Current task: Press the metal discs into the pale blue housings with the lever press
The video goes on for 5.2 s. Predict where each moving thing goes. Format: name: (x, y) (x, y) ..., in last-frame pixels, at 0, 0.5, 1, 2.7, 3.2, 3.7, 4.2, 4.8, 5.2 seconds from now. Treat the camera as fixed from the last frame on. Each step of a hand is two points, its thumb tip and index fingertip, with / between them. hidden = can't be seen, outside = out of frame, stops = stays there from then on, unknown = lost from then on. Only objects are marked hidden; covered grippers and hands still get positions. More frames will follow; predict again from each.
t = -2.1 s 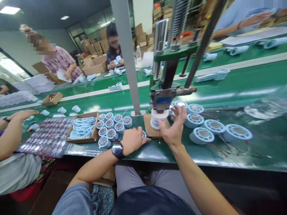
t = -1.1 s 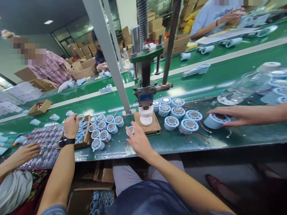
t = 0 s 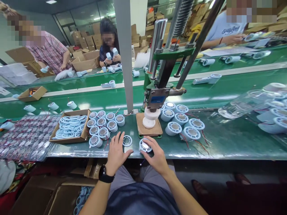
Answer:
press lever with red knob: (198, 43) (198, 43) (198, 43) hidden (209, 25) stops
pale blue housing with metal disc: (145, 145) (138, 145) (138, 144) (148, 120) (151, 121) (176, 135) stops
pale blue housing with metal disc: hidden hidden hidden (128, 128) (133, 133) (133, 133) (138, 143) (143, 146) (135, 143)
pale blue slotted ring: (127, 141) (138, 143) (138, 143) hidden hidden hidden hidden hidden hidden
pale blue slotted ring: hidden hidden hidden hidden hidden hidden (125, 140) (124, 141) (135, 142)
left hand: (128, 148)/(124, 133) (138, 150)/(136, 134) (139, 149)/(137, 136) (137, 139)/(137, 135) (82, 117)/(83, 118) unknown
right hand: (143, 149)/(142, 141) (138, 150)/(141, 134) (153, 141)/(145, 122) unknown

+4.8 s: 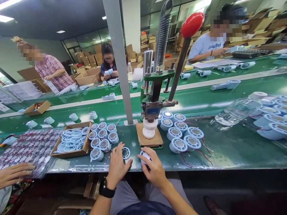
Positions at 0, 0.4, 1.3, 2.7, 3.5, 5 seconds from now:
press lever with red knob: (182, 60) (182, 60) (182, 60) (192, 66) (182, 59) (182, 59)
pale blue housing with metal disc: (145, 158) (136, 155) (136, 156) (155, 129) (155, 136) (175, 143)
pale blue housing with metal disc: hidden (98, 114) (98, 114) (111, 112) (133, 142) (135, 153)
pale blue slotted ring: (126, 153) (136, 153) (136, 155) hidden hidden hidden
left hand: (127, 158)/(125, 145) (136, 159)/(133, 144) (140, 159)/(137, 147) (113, 115)/(112, 111) unknown
right hand: (145, 161)/(138, 156) (141, 160)/(139, 147) (141, 159)/(136, 148) (226, 20)/(200, 26) (150, 136)/(157, 126) (138, 159)/(136, 144)

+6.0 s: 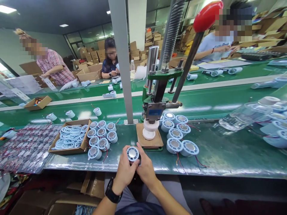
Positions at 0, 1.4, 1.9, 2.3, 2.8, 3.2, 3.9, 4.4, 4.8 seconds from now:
press lever with red knob: (192, 54) (183, 66) (193, 151) (203, 80) (191, 57) stops
pale blue housing with metal disc: (133, 155) (151, 128) (152, 131) (152, 131) (152, 131) (150, 131) (170, 145) (172, 146) (172, 146)
pale blue housing with metal disc: (97, 112) (97, 112) (97, 112) (109, 111) (132, 145) (131, 144) (131, 144) (129, 143) (139, 156)
pale blue slotted ring: hidden hidden hidden hidden hidden hidden (120, 153) (122, 154) (129, 152)
left hand: (135, 160)/(130, 148) (157, 133)/(152, 123) (97, 103)/(95, 98) (112, 110)/(110, 108) (137, 147)/(129, 144) (91, 126)/(90, 127) (117, 150)/(121, 145) (123, 158)/(120, 144) (130, 157)/(126, 140)
right hand: (135, 159)/(136, 142) outside/(188, 16) (192, 114)/(190, 104) (248, 21)/(227, 29) (191, 64)/(208, 21) (145, 129)/(159, 118) (172, 149)/(166, 140) (126, 149)/(123, 141) (138, 160)/(137, 147)

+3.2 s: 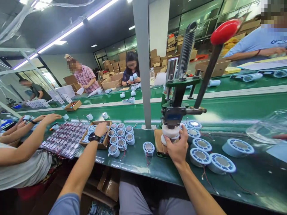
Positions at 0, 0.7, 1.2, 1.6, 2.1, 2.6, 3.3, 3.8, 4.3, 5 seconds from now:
press lever with red knob: (210, 69) (210, 69) (210, 69) (210, 69) (210, 69) (210, 69) (251, 106) (252, 91) (213, 64) (213, 64)
pale blue housing with metal disc: (170, 137) (194, 156) (197, 156) stops
pale blue housing with metal disc: (148, 148) (148, 148) (146, 146) (156, 160) (154, 158) (161, 135) (171, 135) (171, 135) (171, 135) (187, 162)
pale blue housing with metal disc: hidden hidden hidden hidden (117, 114) (117, 114) (117, 114) (120, 115) (156, 150) (152, 153)
pale blue slotted ring: hidden (137, 155) (139, 157) (147, 155) (154, 159) (160, 133) hidden hidden hidden hidden
left hand: (112, 126)/(112, 127) (135, 152)/(138, 148) (140, 161)/(137, 146) (147, 161)/(144, 143) (153, 167)/(154, 148) (163, 142)/(162, 130) (142, 118)/(142, 112) (126, 115)/(124, 113) (161, 156)/(153, 149) (108, 123)/(106, 127)
right hand: (164, 134)/(180, 125) (197, 161)/(189, 150) (143, 153)/(141, 144) (156, 165)/(156, 151) (157, 168)/(155, 151) (219, 44)/(234, 15) (260, 100)/(233, 81) (281, 103)/(275, 73) (187, 114)/(207, 96) (182, 165)/(181, 156)

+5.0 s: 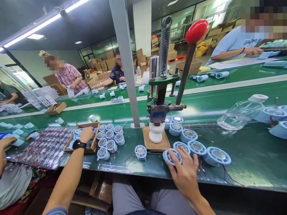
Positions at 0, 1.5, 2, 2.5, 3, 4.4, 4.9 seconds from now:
press lever with red knob: (187, 64) (187, 64) (187, 64) (187, 64) (187, 64) (201, 136) (189, 72)
pale blue housing with metal disc: (172, 157) (182, 149) stops
pale blue housing with metal disc: (141, 152) (150, 161) (148, 160) (148, 161) (147, 160) (156, 135) (156, 135)
left hand: (95, 126)/(94, 130) (145, 162)/(139, 145) (148, 165)/(146, 154) (149, 165)/(148, 154) (148, 165)/(146, 151) (123, 123)/(120, 113) (115, 114)/(113, 113)
right hand: (169, 160)/(167, 152) (150, 165)/(151, 152) (151, 165)/(152, 149) (154, 167)/(147, 151) (153, 168)/(146, 150) (233, 180)/(205, 139) (185, 51)/(188, 28)

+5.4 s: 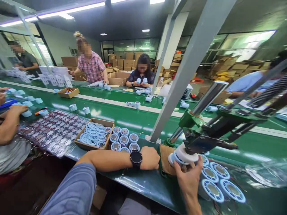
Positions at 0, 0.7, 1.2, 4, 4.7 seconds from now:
press lever with red knob: (256, 87) (256, 87) (256, 87) (257, 113) (260, 105)
pale blue housing with metal disc: (179, 158) (207, 200) (222, 193) hidden hidden
pale blue housing with metal disc: (135, 135) (151, 156) (151, 156) (151, 156) (203, 181)
left hand: (160, 167)/(153, 160) (110, 124)/(107, 126) (141, 175)/(148, 176) (163, 163)/(156, 146) (110, 123)/(105, 126)
right hand: (173, 160)/(197, 155) (205, 206)/(200, 192) (217, 198)/(210, 183) outside (193, 178)/(200, 169)

